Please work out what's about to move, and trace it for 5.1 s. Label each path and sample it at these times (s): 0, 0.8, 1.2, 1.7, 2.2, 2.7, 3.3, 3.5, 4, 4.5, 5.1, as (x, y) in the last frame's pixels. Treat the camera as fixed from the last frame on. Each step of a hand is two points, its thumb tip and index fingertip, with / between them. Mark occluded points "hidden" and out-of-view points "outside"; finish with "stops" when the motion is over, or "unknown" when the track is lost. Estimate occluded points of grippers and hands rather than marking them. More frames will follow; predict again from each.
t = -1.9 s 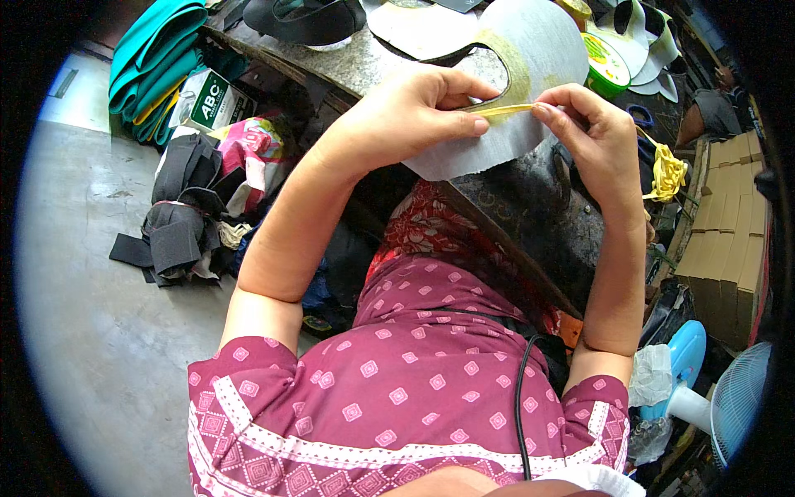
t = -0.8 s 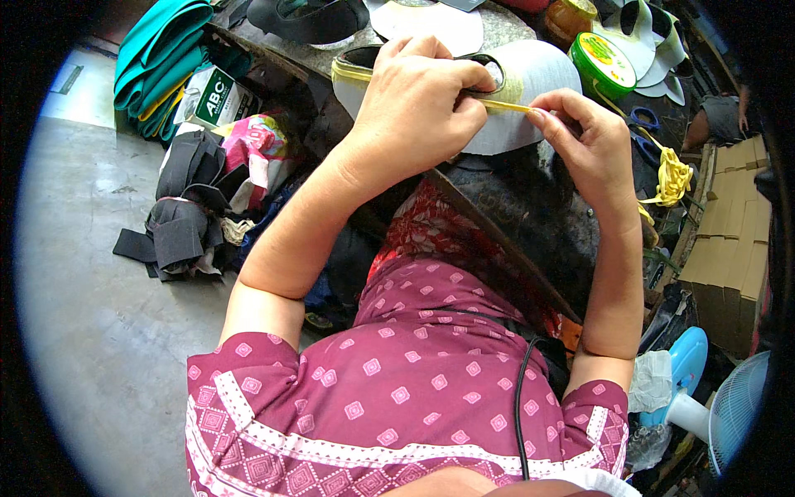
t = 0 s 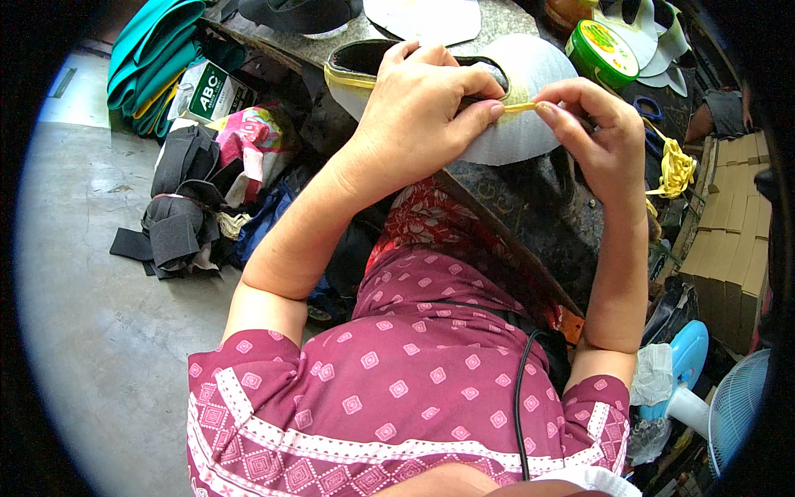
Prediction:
grey shoe upper with black inside: (514, 87) (511, 100) (516, 161) (520, 170) (522, 172) (508, 184) (507, 185) (506, 193) (498, 190) (498, 200) (515, 179)
yellow tape strip with tangled bundle: (519, 108) (525, 118) (517, 140) (523, 149) (519, 144) (521, 157) (516, 156) (519, 149) (519, 173) (515, 185) (529, 157)
left hand: (494, 113)/(493, 93) (502, 121)/(497, 105) (487, 132)/(504, 116) (493, 150)/(495, 139) (492, 159)/(492, 142) (489, 162)/(486, 151) (487, 173)/(493, 152) (499, 169)/(491, 150) (496, 173)/(507, 153) (490, 182)/(502, 161) (501, 151)/(516, 137)
right hand: (537, 109)/(539, 101) (542, 112)/(545, 103) (542, 144)/(549, 141) (548, 153)/(553, 147) (541, 132)/(543, 125) (545, 151)/(552, 139) (541, 144)/(546, 132) (534, 145)/(540, 133) (542, 178)/(543, 167) (541, 192)/(542, 180) (549, 174)/(553, 165)

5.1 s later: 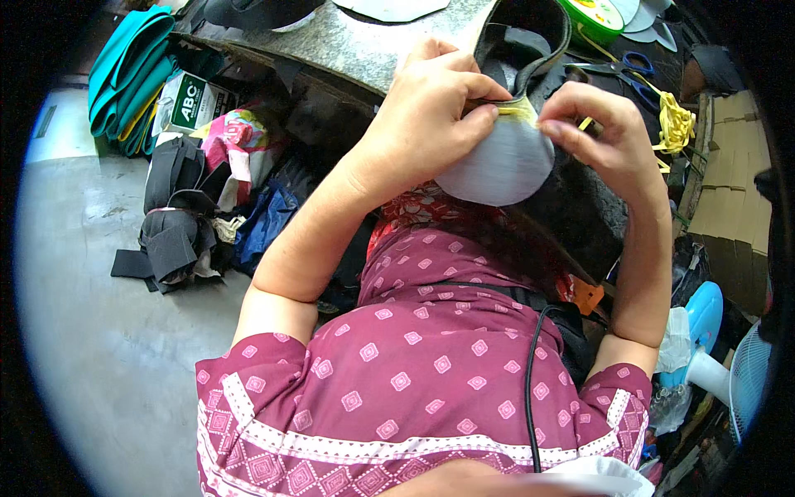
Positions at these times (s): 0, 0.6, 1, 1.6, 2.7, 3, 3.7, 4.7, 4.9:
grey shoe upper with black inside: (507, 139) (517, 146) (531, 128) (475, 135) (473, 97) (460, 99) (422, 78) (532, 81) (506, 90)
yellow tape strip with tangled bundle: (519, 114) (530, 114) (554, 75) (483, 106) (611, 89) (599, 117) (593, 139) (535, 98) (534, 104)
left hand: (488, 111)/(502, 95) (506, 116)/(505, 102) (521, 90)/(530, 81) (461, 123)/(458, 105) (452, 94)/(447, 84) (442, 102)/(432, 88) (397, 91)/(392, 86) (490, 109)/(487, 87) (484, 98)/(490, 72)
right hand: (542, 130)/(546, 120) (546, 110)/(547, 104) (573, 83)/(561, 74) (498, 96)/(500, 82) (707, 93)/(666, 83) (678, 126)/(661, 121) (651, 149)/(652, 139) (559, 114)/(579, 61) (577, 71)/(635, 45)

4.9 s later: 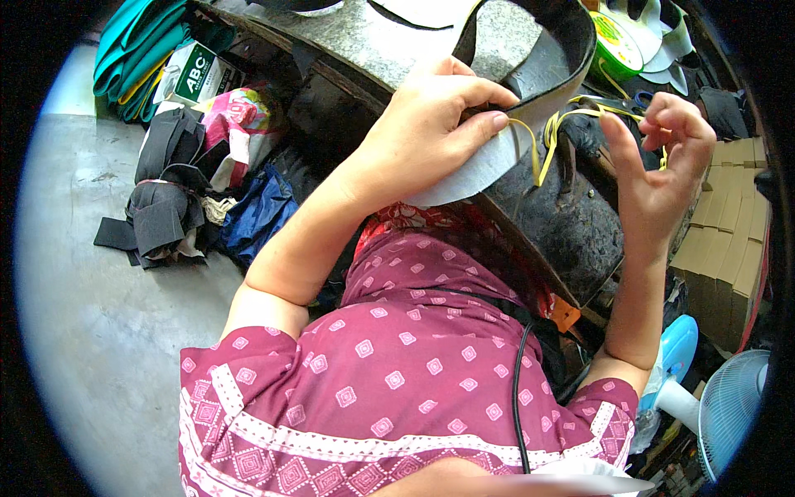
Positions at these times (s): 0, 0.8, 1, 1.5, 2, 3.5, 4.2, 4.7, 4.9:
grey shoe upper with black inside: (522, 118) (536, 141) (535, 141) (538, 144) (536, 152) (518, 150) (514, 150) (524, 164) (502, 167)
yellow tape strip with tangled bundle: (547, 137) (545, 125) (550, 127) (549, 117) (548, 115) (525, 102) (532, 117) (535, 118) (528, 108)
left hand: (500, 123)/(509, 98) (523, 134)/(515, 112) (534, 132)/(526, 114) (531, 134)/(523, 126) (539, 134)/(533, 127) (508, 144)/(509, 107) (511, 143)/(509, 104) (523, 158)/(523, 117) (515, 130)/(493, 115)
right hand: (595, 113)/(655, 99) (572, 119)/(573, 112) (566, 125)/(568, 114) (569, 107)/(579, 94) (559, 113)/(572, 104) (554, 74)/(562, 69) (565, 106)/(568, 94) (550, 92)/(555, 77) (538, 111)/(541, 93)

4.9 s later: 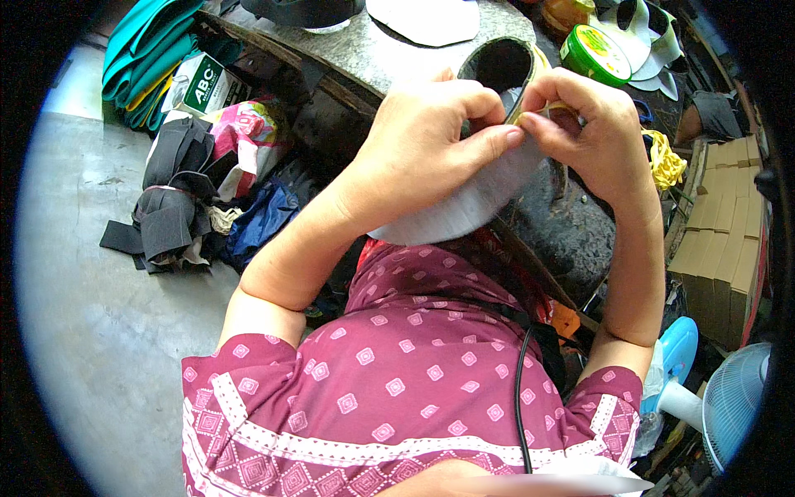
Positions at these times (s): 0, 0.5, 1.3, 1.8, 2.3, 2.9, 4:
grey shoe upper with black inside: (497, 174) (504, 174) (479, 186) (478, 186) (484, 189) (483, 189) (483, 183)
yellow tape strip with tangled bundle: (519, 119) (520, 133) (521, 134) (501, 144) (519, 153) (524, 150) (513, 133)
left hand: (508, 139)/(487, 126) (492, 165)/(502, 118) (491, 154)/(487, 135) (476, 161)/(478, 116) (491, 159)/(492, 109) (496, 155)/(496, 105) (497, 142)/(498, 98)
right hand: (529, 121)/(532, 105) (543, 118)/(547, 112) (505, 139)/(511, 125) (525, 133)/(521, 128) (522, 116)/(525, 100) (523, 111)/(533, 102) (527, 125)/(530, 103)

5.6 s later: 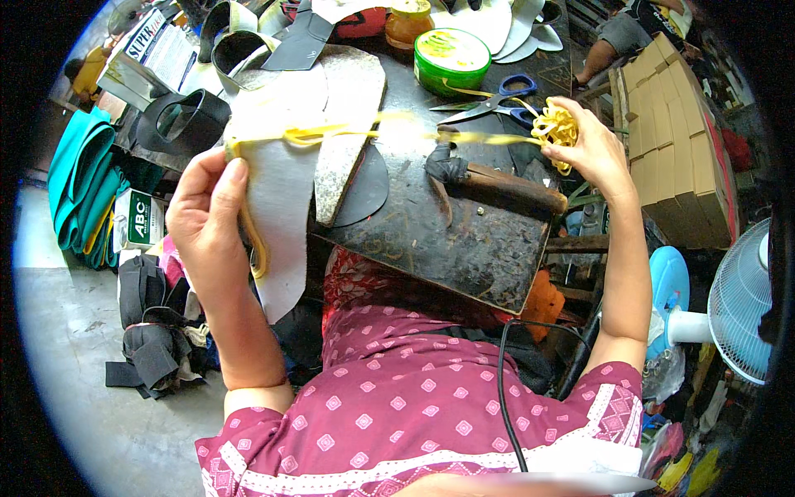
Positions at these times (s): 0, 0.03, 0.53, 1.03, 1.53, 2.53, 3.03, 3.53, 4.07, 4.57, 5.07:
grey shoe upper with black inside: (273, 205) (269, 204) (163, 223) (212, 220) (282, 219) (267, 214) (239, 214) (196, 217) (257, 198) (302, 216) (314, 227)
yellow tape strip with tangled bundle: (553, 128) (553, 127) (571, 56) (532, 33) (533, 61) (535, 62) (523, 78) (450, 140) (517, 89) stops
blue-handled scissors: (497, 104) (497, 104) (497, 104) (497, 104) (509, 100) (529, 109) (472, 145) (468, 145) (468, 145) (475, 141) (516, 120)
left hand: (232, 164)/(234, 149) (225, 167)/(228, 152) (130, 223)/(132, 206) (165, 218)/(170, 203) (257, 183)/(258, 180) (235, 188)/(236, 177) (200, 186)/(201, 174) (149, 202)/(154, 190) (226, 165)/(225, 158) (298, 178)/(295, 172) (315, 163)/(315, 157)
right hand: (553, 141)/(566, 108) (552, 142)/(562, 111) (592, 36)/(594, 39) (581, 32)/(591, 20) (566, 106)/(562, 86) (585, 117)/(572, 116) (525, 168)/(523, 155) (480, 157)/(480, 150) (538, 85)/(527, 58) (524, 161)/(492, 104) (543, 148)/(525, 122)

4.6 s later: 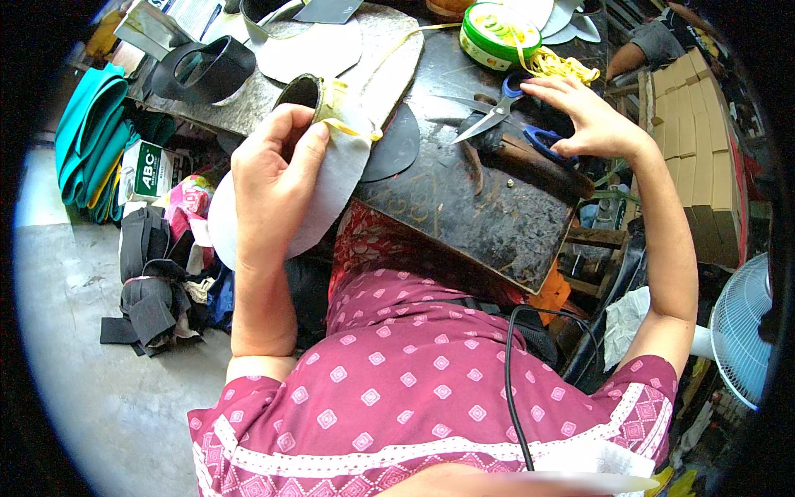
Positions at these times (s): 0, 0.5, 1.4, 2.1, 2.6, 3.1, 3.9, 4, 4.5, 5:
grey shoe upper with black inside: (323, 168) (334, 180) (356, 175) (362, 174) (258, 234) (159, 116) (186, 54) (187, 56) (173, 69) (168, 84)
yellow tape strip with tangled bundle: (559, 67) (555, 68) (556, 67) (555, 62) (555, 62) (432, 115) (446, 82) (434, 63) (287, 51) (410, 110)
blue-handled scissors: (507, 114) (552, 99) (482, 105) (524, 99) (475, 80) (453, 70) hidden hidden hidden hidden
grey shoe upper with black inside: (303, 42) (303, 42) (303, 42) (303, 42) (303, 42) (303, 42) (303, 42) (303, 42) (311, 51) (360, 95)
left hand: (323, 128)/(320, 122) (343, 113)/(343, 108) (359, 91)/(376, 96) (383, 97)/(386, 111) (235, 205)/(238, 199) (120, 106)/(116, 86) (208, 36)/(197, 20) (205, 37)/(183, 23) (223, 26)/(195, 25) (206, 33)/(176, 26)
right hand: (553, 143)/(527, 81) (575, 132)/(559, 104) (507, 136)/(514, 89) (535, 117)/(543, 89) (506, 117)/(488, 105) (450, 131)/(447, 123) (455, 89)/(452, 80) (437, 66)/(438, 58) (295, 49)/(303, 45) (435, 103)/(420, 92)

